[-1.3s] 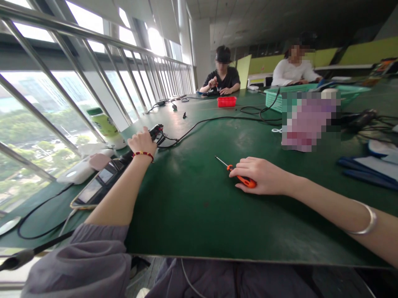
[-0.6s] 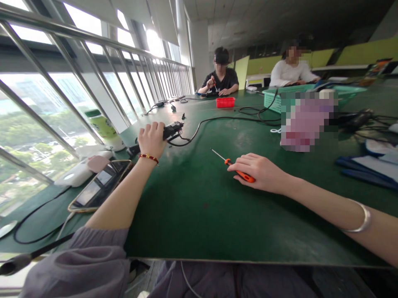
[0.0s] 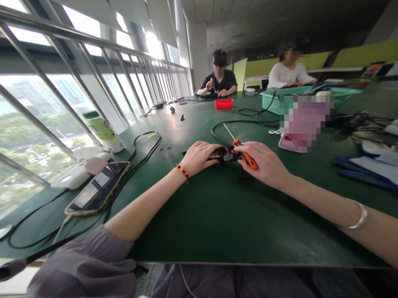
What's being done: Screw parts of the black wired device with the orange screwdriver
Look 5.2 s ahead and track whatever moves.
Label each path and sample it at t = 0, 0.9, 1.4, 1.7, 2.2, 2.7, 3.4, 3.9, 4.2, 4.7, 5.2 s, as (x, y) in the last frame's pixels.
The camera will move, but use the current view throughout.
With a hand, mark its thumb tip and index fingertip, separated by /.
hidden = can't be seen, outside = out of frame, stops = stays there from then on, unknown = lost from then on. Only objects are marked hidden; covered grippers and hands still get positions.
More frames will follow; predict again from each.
black wired device: (216, 154) (225, 146) (225, 146) (224, 146) (224, 146) (226, 147) (226, 148) (224, 146) stops
left hand: (218, 161)/(220, 149) (202, 154)/(199, 146) (170, 149)/(169, 149) (200, 155)/(202, 155) (216, 163)/(219, 163) (209, 157)/(211, 158) (213, 160)/(218, 160) (219, 165)/(224, 164) (218, 164)/(220, 164) (220, 166)/(225, 165) (215, 154)/(216, 154)
right hand: (241, 162)/(235, 151) (240, 166)/(233, 157) (240, 166)/(232, 157) (240, 167)/(232, 158) (240, 167)/(232, 157) (240, 160)/(241, 147) (241, 157)/(237, 146) (245, 157)/(236, 148) (242, 157)/(236, 148) (233, 160)/(235, 149) (237, 162)/(235, 149)

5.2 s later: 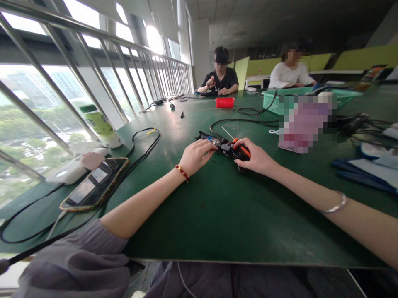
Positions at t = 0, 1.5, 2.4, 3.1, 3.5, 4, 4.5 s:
orange and black screwdriver: (239, 147) (235, 153) (239, 150) (232, 158) (231, 158) (247, 144) (264, 146)
black wired device: (222, 147) (219, 154) (216, 150) (218, 155) (217, 155) (215, 153) (209, 151)
left hand: (215, 152)/(216, 152) (212, 154)/(218, 151) (211, 163)/(218, 163) (219, 155)/(218, 154) (219, 156)/(218, 156) (217, 159)/(218, 156) (212, 158)/(205, 139)
right hand: (237, 161)/(235, 148) (232, 167)/(230, 153) (235, 161)/(234, 148) (233, 172)/(228, 158) (232, 172)/(227, 159) (238, 160)/(240, 142) (258, 146)/(254, 148)

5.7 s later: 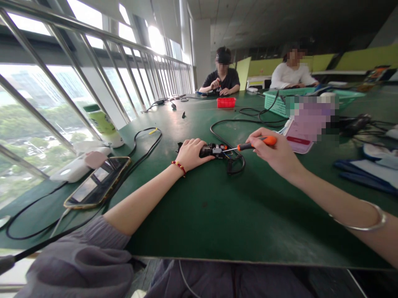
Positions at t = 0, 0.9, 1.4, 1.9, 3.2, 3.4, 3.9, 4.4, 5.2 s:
orange and black screwdriver: (252, 144) (228, 125) (236, 124) (239, 130) (241, 131) (238, 132) (239, 132) (238, 132) (240, 128)
right hand: (249, 141)/(249, 146) (221, 117)/(224, 123) (229, 120)/(238, 125) (234, 123)/(246, 129) (241, 138)/(235, 132) (231, 127)/(239, 136) (234, 123)/(245, 136) (234, 124)/(246, 138) (237, 127)/(235, 122)

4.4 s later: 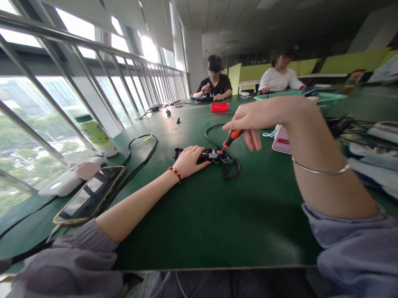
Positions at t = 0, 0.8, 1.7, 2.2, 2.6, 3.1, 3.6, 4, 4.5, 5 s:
left hand: (210, 162)/(206, 152) (210, 162)/(206, 151) (200, 150)/(197, 154) (202, 151)/(198, 154) (200, 150)/(197, 154) (200, 151)/(198, 154) (200, 152)/(198, 154) (203, 155)/(198, 153) stops
right hand: (225, 131)/(238, 144) (229, 135)/(226, 129) (225, 130)/(231, 135) (223, 134)/(225, 136) (224, 139)/(217, 132) (227, 135)/(218, 127) (229, 134)/(219, 129) (227, 136)/(226, 136) (220, 132)/(224, 136) (223, 136)/(217, 131)

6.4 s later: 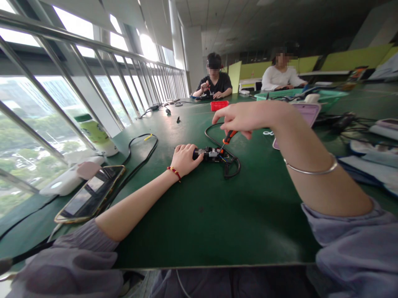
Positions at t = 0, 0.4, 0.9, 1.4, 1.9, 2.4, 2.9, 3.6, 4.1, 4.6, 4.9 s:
orange and black screwdriver: (229, 136) (228, 136) (224, 133) (225, 133) (226, 133) (237, 139) (237, 138) (234, 139) (239, 143) (238, 143) (237, 140)
right hand: (221, 132)/(214, 126) (216, 128)/(214, 126) (214, 127)/(209, 123) (219, 125)/(212, 122) (219, 124)/(211, 124) (236, 129)/(231, 121) (238, 127)/(235, 126) (234, 136)/(233, 138) (235, 135)/(237, 134) (235, 134)/(237, 134) (231, 139)/(236, 130)

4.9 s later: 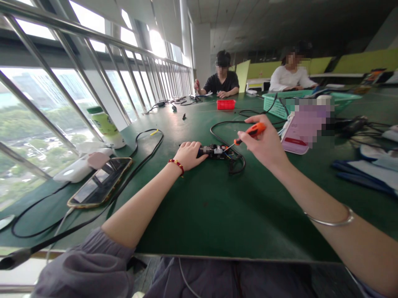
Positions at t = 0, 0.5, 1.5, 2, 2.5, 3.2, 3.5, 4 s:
orange and black screwdriver: (246, 136) (244, 142) (245, 143) (245, 141) (242, 136) (243, 143) stops
right hand: (240, 134)/(244, 127) (237, 136)/(241, 130) (240, 138)/(244, 143) (240, 136)/(242, 142) (238, 140)/(243, 130) (236, 138)/(240, 129) (236, 139)/(242, 124) (234, 139)/(237, 133)

